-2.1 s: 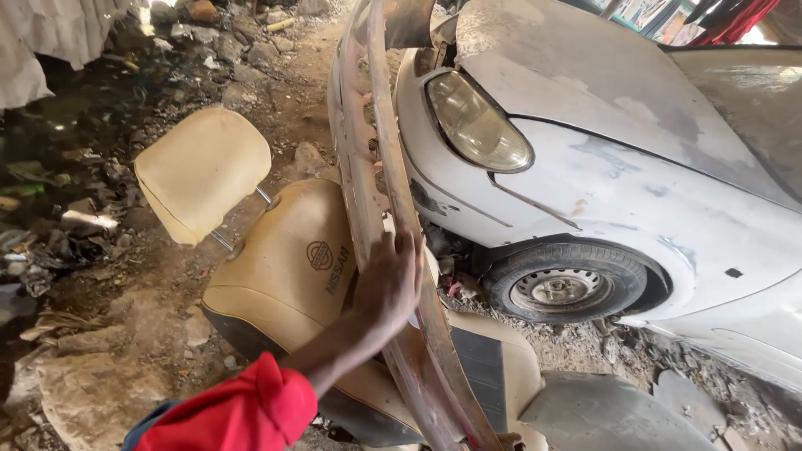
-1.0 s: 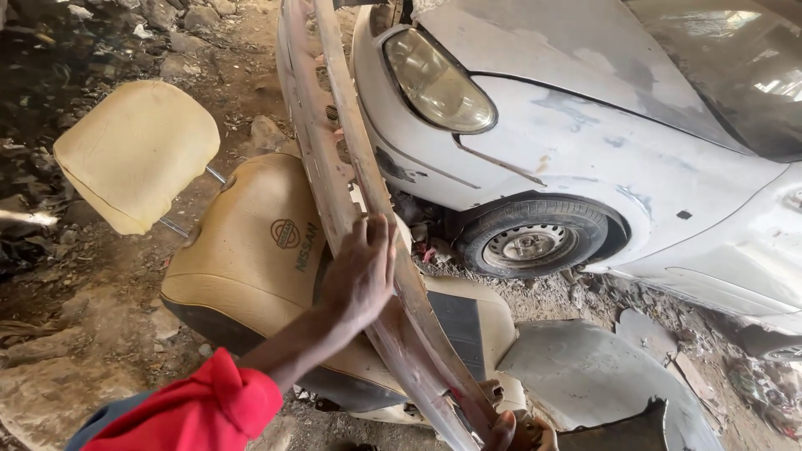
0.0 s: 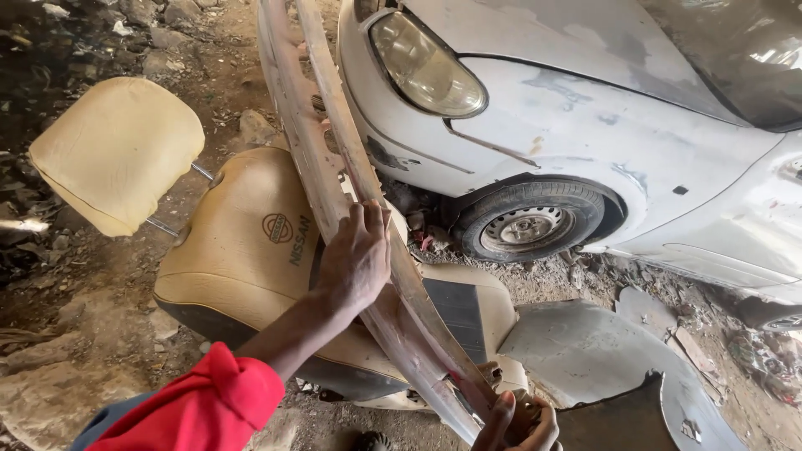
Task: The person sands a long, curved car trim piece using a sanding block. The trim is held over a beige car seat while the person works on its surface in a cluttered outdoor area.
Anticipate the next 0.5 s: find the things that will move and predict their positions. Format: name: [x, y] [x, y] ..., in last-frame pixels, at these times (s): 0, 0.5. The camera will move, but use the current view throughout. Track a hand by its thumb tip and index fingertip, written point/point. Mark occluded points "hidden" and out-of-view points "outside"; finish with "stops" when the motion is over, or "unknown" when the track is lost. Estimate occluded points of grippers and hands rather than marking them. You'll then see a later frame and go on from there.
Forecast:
left hand: [380, 243]/[380, 206] [378, 225]/[367, 187]

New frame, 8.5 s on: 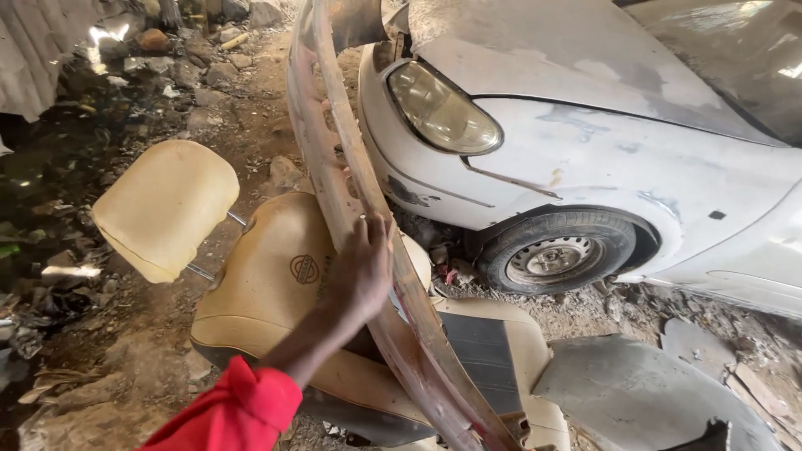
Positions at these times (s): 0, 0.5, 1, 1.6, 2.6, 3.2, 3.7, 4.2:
long curved car bumper trim: hidden hidden [425, 346] [448, 364] [453, 373] [452, 371] [453, 367] [452, 363]
small reddish sanding block: [375, 225] [362, 196] [355, 281] [422, 351] [424, 367] [423, 362] [423, 343] [426, 331]
left hand: [394, 256]/[384, 231] [374, 223]/[362, 189] [366, 297]/[340, 271] [431, 361]/[403, 333] [416, 382]/[419, 383] [432, 359]/[436, 368] [412, 328]/[426, 348] [430, 341]/[422, 358]

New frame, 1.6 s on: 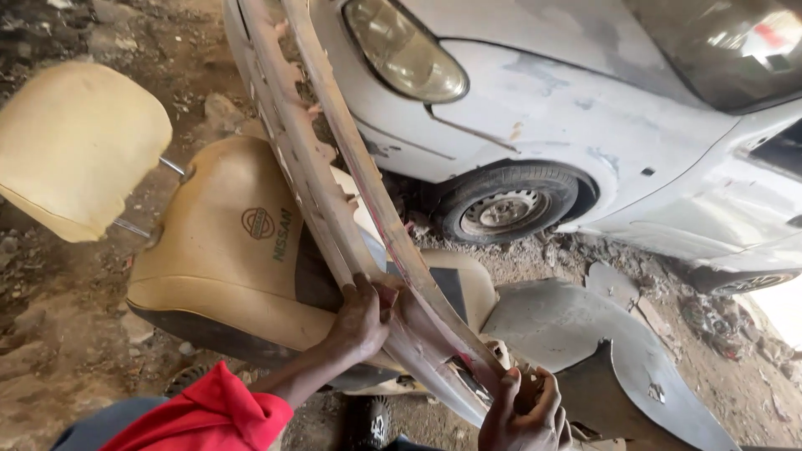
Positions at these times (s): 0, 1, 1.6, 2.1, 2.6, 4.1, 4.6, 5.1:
small reddish sanding block: [383, 297] [384, 311] [386, 308] [386, 290] [389, 277] [384, 279] stops
left hand: [393, 305]/[363, 280] [377, 326]/[380, 327] [395, 305]/[398, 313] [374, 275]/[389, 294] [393, 287]/[385, 304] [393, 314]/[391, 271] [388, 328]/[381, 282] [385, 290]/[372, 264]

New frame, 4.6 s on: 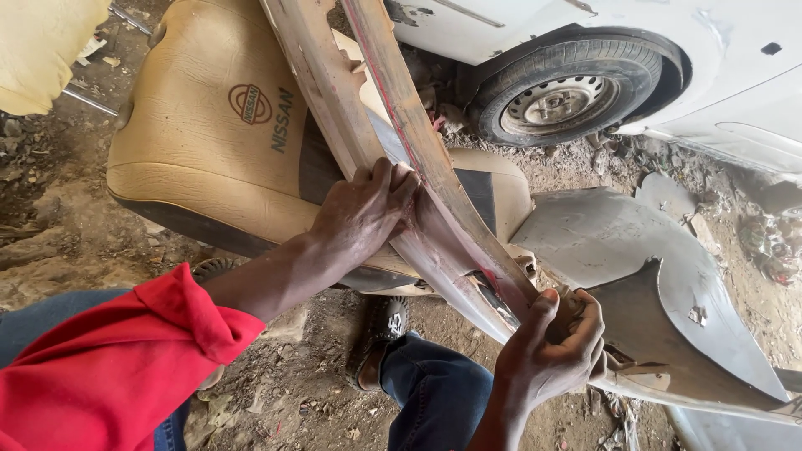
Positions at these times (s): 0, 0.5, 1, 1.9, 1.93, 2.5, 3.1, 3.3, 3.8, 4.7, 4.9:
left hand: [403, 235]/[395, 181] [401, 192]/[386, 159] [401, 185]/[380, 188] [387, 179]/[386, 198] [387, 171]/[387, 197] [395, 171]/[399, 203] [399, 166]/[400, 194] [412, 187]/[393, 165] [406, 180]/[406, 183] [395, 196]/[398, 185] [390, 157]/[392, 188]

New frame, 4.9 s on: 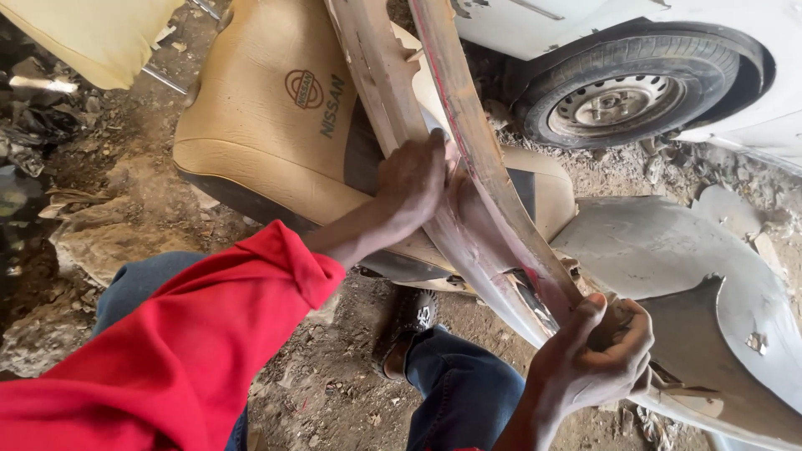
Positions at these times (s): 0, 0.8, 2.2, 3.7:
small reddish sanding block: [450, 155] [439, 154] [434, 153] [438, 149]
left hand: [434, 144]/[433, 176] [425, 177]/[419, 160] [427, 171]/[420, 149] [430, 163]/[426, 155]

